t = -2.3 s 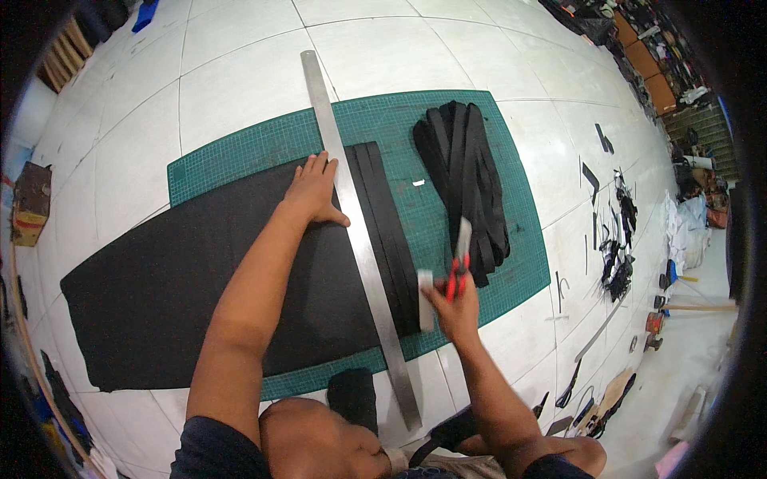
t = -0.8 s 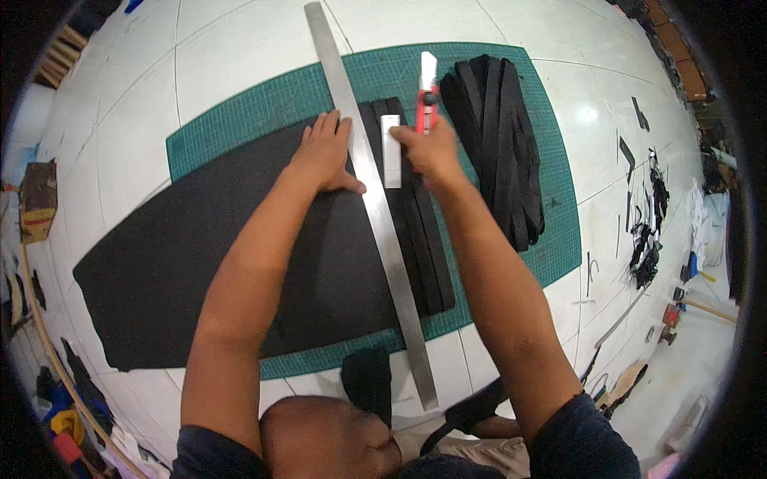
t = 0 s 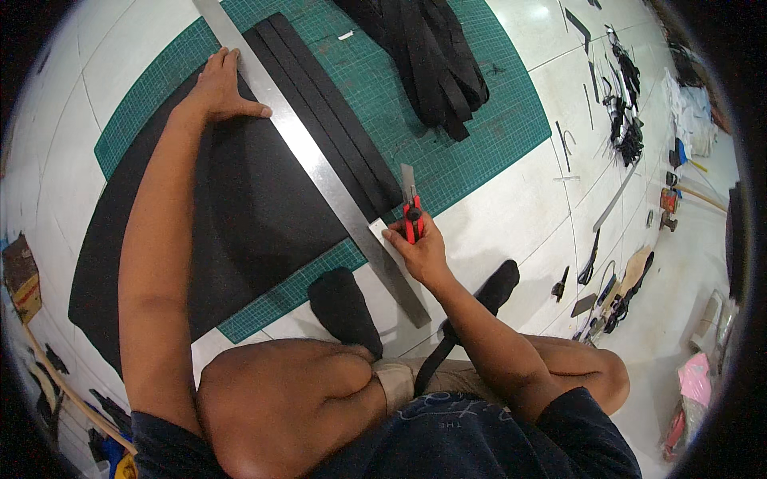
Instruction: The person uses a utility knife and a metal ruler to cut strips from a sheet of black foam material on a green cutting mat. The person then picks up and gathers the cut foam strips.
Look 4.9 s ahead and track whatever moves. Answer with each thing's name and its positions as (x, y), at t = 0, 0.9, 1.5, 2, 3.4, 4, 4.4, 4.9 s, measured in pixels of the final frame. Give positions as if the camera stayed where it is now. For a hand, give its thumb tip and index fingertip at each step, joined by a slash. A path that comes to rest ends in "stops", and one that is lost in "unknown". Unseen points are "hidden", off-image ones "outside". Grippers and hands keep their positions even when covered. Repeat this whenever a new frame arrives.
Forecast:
red utility knife: (412, 212) (409, 210) (408, 211) (352, 106) (404, 250) (257, 46) (306, 126) (464, 110)
long metal ruler: hidden (306, 155) (304, 149) (294, 131) (296, 137) (290, 126) (286, 130) (297, 145)
small white rectangular spacer bar: (385, 241) (385, 239) (392, 247) (413, 259) stops
right hand: (387, 233)/(401, 219) (386, 231)/(401, 220) (389, 233)/(403, 225) (350, 127)/(365, 120) (416, 278)/(425, 266) (264, 67)/(278, 57) (323, 152)/(327, 139) (443, 149)/(461, 140)

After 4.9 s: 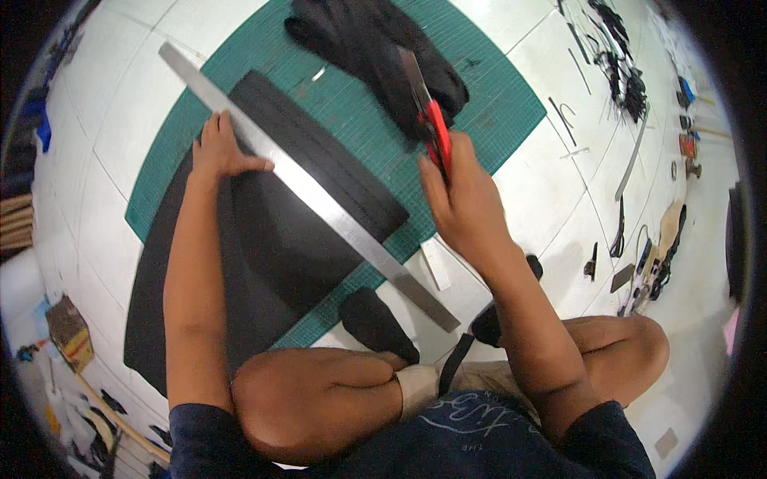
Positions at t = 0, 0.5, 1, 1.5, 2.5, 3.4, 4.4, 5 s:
red utility knife: (434, 123) (365, 125) (343, 158) (375, 243) (432, 243) (258, 70) (255, 81) (422, 189)
long metal ruler: (302, 186) (306, 195) (306, 195) (290, 172) (300, 175) (292, 165) (286, 162) (320, 181)
small white rectangular spacer bar: (435, 265) hidden hidden hidden hidden (242, 125) (228, 129) (369, 236)
left hand: (265, 170)/(222, 110) (250, 176)/(212, 131) (243, 250)/(215, 218) (248, 160)/(216, 132) (265, 167)/(224, 120) (270, 175)/(222, 119) (270, 175)/(224, 121) (259, 160)/(217, 109)
right hand: (422, 167)/(439, 153) (356, 156)/(375, 140) (345, 195)/(360, 167) (377, 269)/(387, 245) (420, 255)/(437, 245) (251, 112)/(268, 84) (248, 116)/(264, 91) (388, 222)/(403, 210)

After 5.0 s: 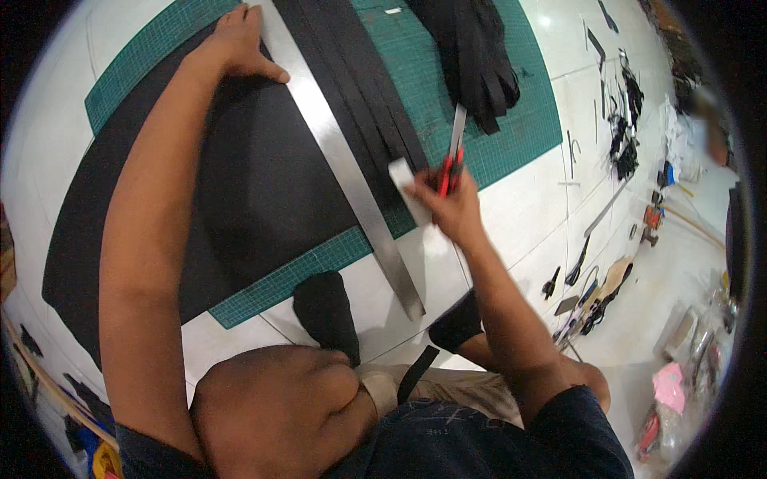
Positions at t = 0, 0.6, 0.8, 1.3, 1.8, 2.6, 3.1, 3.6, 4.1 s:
red utility knife: (453, 164) (425, 215) (424, 212) (423, 212) (419, 210) (318, 41) (277, 12) (384, 218) (348, 55)
long metal ruler: (322, 123) (316, 132) (315, 129) (314, 129) (311, 130) (310, 112) (309, 108) (318, 128) (313, 106)
small white rectangular spacer bar: (410, 192) (399, 234) (400, 233) (400, 234) (396, 234) (434, 253) stops
left hand: (271, 75)/(250, 5) (264, 78)/(246, 7) (264, 78)/(245, 6) (267, 75)/(246, 6) (264, 81)/(242, 10) (290, 108)/(256, 22) (290, 117)/(261, 25) (286, 111)/(258, 24) (294, 109)/(261, 22)
right hand: (407, 185)/(422, 179) (392, 223)/(407, 216) (393, 222)/(407, 215) (391, 223)/(407, 214) (388, 224)/(404, 214) (326, 74)/(340, 66) (273, 31)/(292, 26) (396, 251)/(402, 231) (354, 91)/(368, 80)

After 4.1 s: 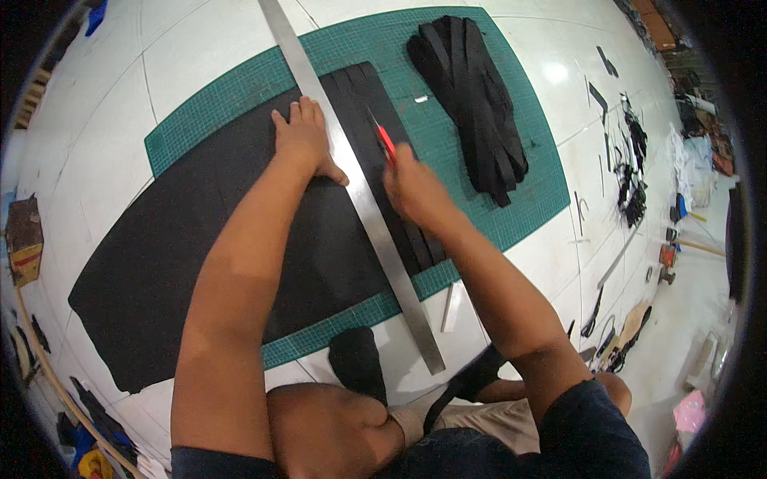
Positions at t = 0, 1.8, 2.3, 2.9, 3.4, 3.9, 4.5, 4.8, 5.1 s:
red utility knife: (385, 140) (404, 310) (466, 284) (440, 137) (345, 74) (336, 79) (463, 241) (437, 277) (433, 275)
long metal ruler: (355, 183) (344, 185) (338, 187) (338, 176) (336, 169) (332, 170) (352, 213) stops
small white rectangular spacer bar: (451, 307) (451, 307) (427, 252) (393, 179) (322, 114) (321, 116) (427, 276) (414, 300) (412, 300)
left hand: (338, 185)/(309, 101) (333, 168)/(303, 104) (319, 179)/(296, 103) (321, 178)/(301, 101) (325, 178)/(303, 105) (320, 179)/(299, 106) (312, 171)/(297, 94) stops
right hand: (389, 173)/(401, 163) (401, 329)/(414, 310) (446, 299)/(465, 297) (401, 165)/(422, 159) (324, 108)/(349, 96) (320, 109)/(345, 100) (427, 263)/(441, 254) (413, 294)/(427, 284) (410, 292)/(426, 283)

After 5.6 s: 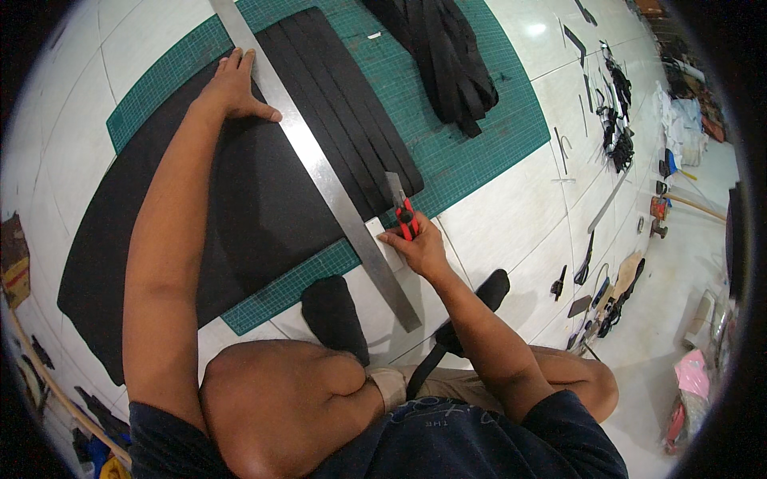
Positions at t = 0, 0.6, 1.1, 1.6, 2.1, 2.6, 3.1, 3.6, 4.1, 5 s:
red utility knife: (404, 216) (432, 210) (283, 55) (266, 47) (403, 270) (289, 56) (270, 36) (397, 261) (419, 244) (379, 198)
long metal ruler: (312, 157) (308, 151) (301, 133) (301, 133) (316, 154) (304, 130) (306, 129) (312, 150) (292, 140) (287, 143)
small white rectangular spacer bar: (382, 241) (407, 244) stops
left hand: (271, 121)/(249, 49) (272, 122)/(248, 50) (278, 125)/(251, 52) (277, 127)/(252, 52) (277, 119)/(253, 46) (279, 126)/(250, 51) (282, 124)/(255, 49) (274, 120)/(251, 48) (264, 40)/(255, 28) (231, 54)/(222, 30)
right hand: (382, 236)/(399, 227) (410, 223)/(431, 218) (291, 82)/(304, 70) (273, 70)/(287, 62) (416, 286)/(422, 275) (297, 83)/(309, 75) (275, 65)/(286, 56) (404, 284)/(416, 272) (420, 264)/(426, 258) (370, 218)/(386, 204)

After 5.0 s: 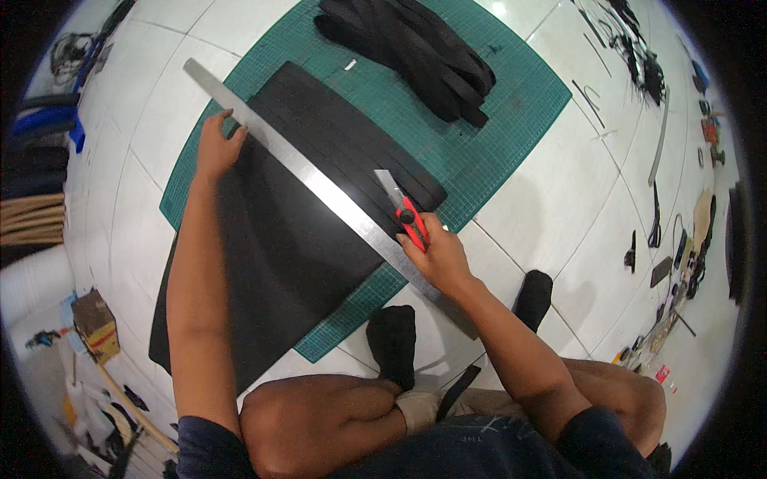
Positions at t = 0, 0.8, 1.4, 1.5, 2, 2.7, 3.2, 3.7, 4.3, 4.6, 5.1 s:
red utility knife: (406, 217) (413, 257) (414, 276) (415, 277) (436, 256) (439, 227) (434, 225) (431, 228) (433, 226) (432, 230) (410, 159)
long metal ruler: (319, 184) (310, 163) (310, 169) (310, 172) (324, 186) (340, 200) (339, 199) (334, 199) (320, 183) (319, 185) (325, 183)
small white rectangular spacer bar: (440, 256) (440, 256) (440, 256) (440, 256) (440, 256) (408, 263) (406, 262) (402, 262) (408, 263) (408, 267) (440, 265)
right hand: (401, 238)/(416, 220) (415, 283)/(426, 260) (412, 295)/(419, 272) (413, 296)/(421, 274) (427, 273)/(444, 256) (414, 254)/(433, 235) (412, 253)/(428, 236) (410, 254)/(427, 240) (413, 252)/(431, 236) (415, 254)/(432, 239) (399, 182)/(416, 169)

